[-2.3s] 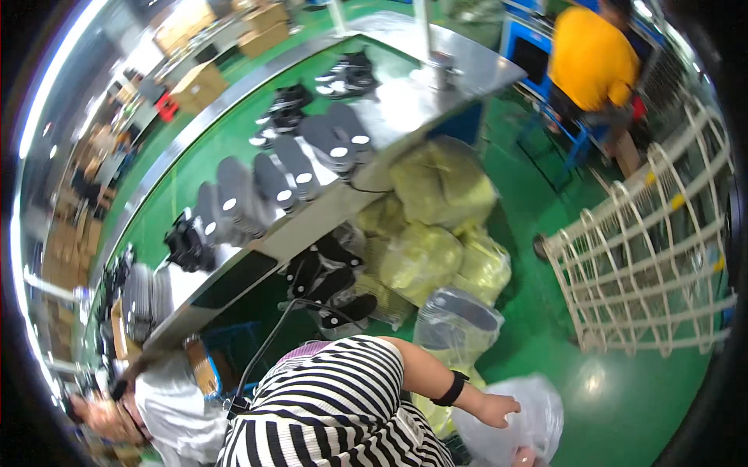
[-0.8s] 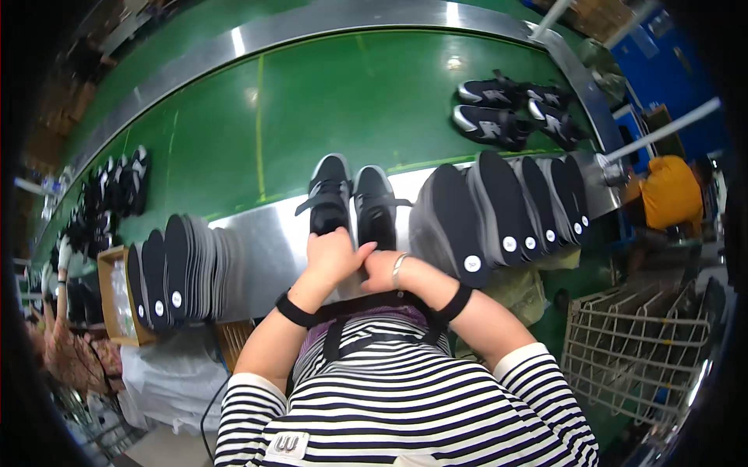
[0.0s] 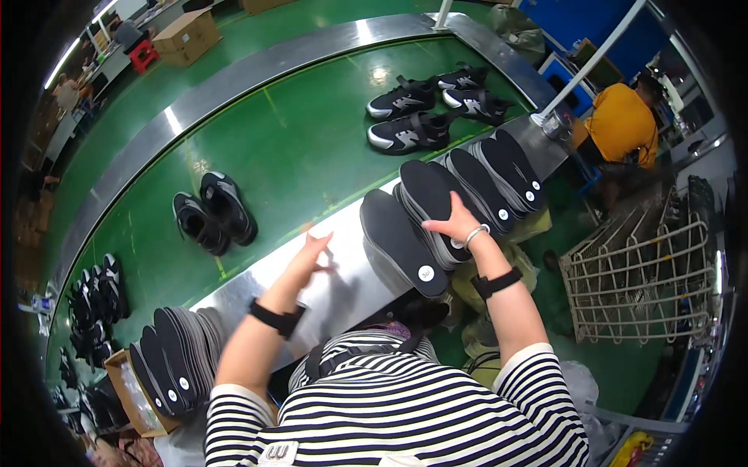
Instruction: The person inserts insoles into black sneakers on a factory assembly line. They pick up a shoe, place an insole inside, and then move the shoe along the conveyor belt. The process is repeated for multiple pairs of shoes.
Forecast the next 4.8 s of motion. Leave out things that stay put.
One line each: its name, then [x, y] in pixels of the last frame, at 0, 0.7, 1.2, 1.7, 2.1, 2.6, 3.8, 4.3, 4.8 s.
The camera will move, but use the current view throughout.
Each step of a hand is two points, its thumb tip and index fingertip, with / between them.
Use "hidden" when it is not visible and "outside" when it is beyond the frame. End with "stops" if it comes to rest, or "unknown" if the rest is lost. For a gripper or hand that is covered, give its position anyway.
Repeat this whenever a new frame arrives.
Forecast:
black sneaker with strap: [409, 133] [409, 133] [409, 133] [408, 140] [331, 121] [298, 263] [312, 272] stops
black sneaker with strap: [402, 99] [402, 99] [402, 99] [397, 113] [356, 95] [326, 238] [339, 237] stops
left hand: [329, 226]/[309, 222] [393, 240]/[373, 241] [338, 283]/[306, 260] [345, 285]/[314, 261] [344, 276]/[312, 254] [331, 285]/[295, 268] [322, 256]/[324, 250] [323, 252]/[325, 247] [326, 243]/[328, 246]
right hand: [428, 226]/[457, 191] [445, 215]/[452, 190] [441, 133]/[441, 120] [421, 121]/[419, 121] [372, 115]/[373, 109] [329, 260]/[335, 253] [354, 291]/[359, 288] [369, 296]/[375, 287] [359, 285]/[361, 283]

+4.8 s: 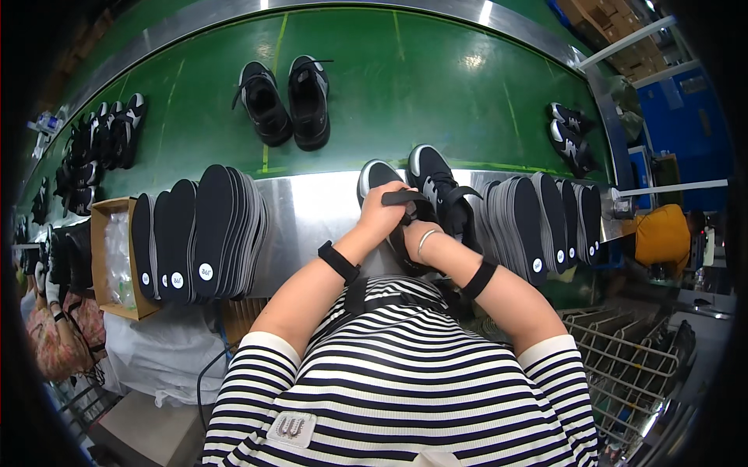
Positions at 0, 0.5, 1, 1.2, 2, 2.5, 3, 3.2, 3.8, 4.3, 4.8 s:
black sneaker with strap: [389, 214] [394, 214] [391, 212] [372, 210] [361, 204] stops
black sneaker with strap: [442, 196] [442, 196] [442, 196] [442, 196] [441, 206] [413, 197] [407, 201] [404, 200] [408, 207] stops
black insole: [414, 239] [414, 238] [408, 239] [382, 236] hidden hidden hidden hidden hidden hidden hidden
black insole: hidden hidden hidden hidden [555, 223] [555, 223] [547, 211] [553, 211] [418, 232] hidden hidden
small clear plastic piece: hidden hidden [411, 211] [422, 235] [114, 273] hidden hidden hidden hidden hidden hidden
left hand: [414, 192]/[412, 195] [410, 196]/[413, 192] [411, 187]/[406, 191] [392, 185]/[383, 165] [113, 268]/[104, 274] [390, 234]/[382, 199] [413, 217]/[417, 196] [412, 213]/[421, 199] [419, 194]/[414, 192] [421, 193]/[416, 191] [423, 190]/[416, 186]
right hand: [413, 246]/[414, 244] [424, 270]/[422, 253] [416, 219]/[410, 226] [434, 228]/[430, 235] [475, 240]/[475, 216] [436, 232]/[439, 213] [535, 234]/[553, 226] [551, 226]/[557, 224] [418, 242]/[426, 237] [416, 235]/[420, 235] [417, 237]/[418, 236]

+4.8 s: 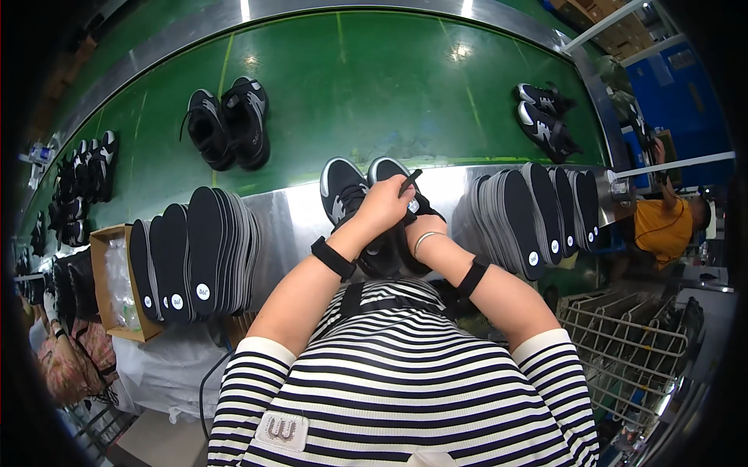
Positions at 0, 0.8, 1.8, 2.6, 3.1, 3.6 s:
black sneaker with strap: [352, 211] [352, 211] [352, 197] [301, 96] stops
black sneaker with strap: [401, 210] [410, 210] [395, 213] [336, 106] stops
left hand: [413, 190]/[406, 187] [416, 192]/[415, 195] [404, 240]/[378, 237] [361, 166]/[349, 141] [383, 239]/[364, 193] [375, 241]/[355, 192]
right hand: [413, 238]/[414, 236] [422, 271]/[414, 229] [405, 275]/[406, 252] [535, 178]/[531, 168] [565, 146]/[568, 142] [548, 119]/[552, 111]

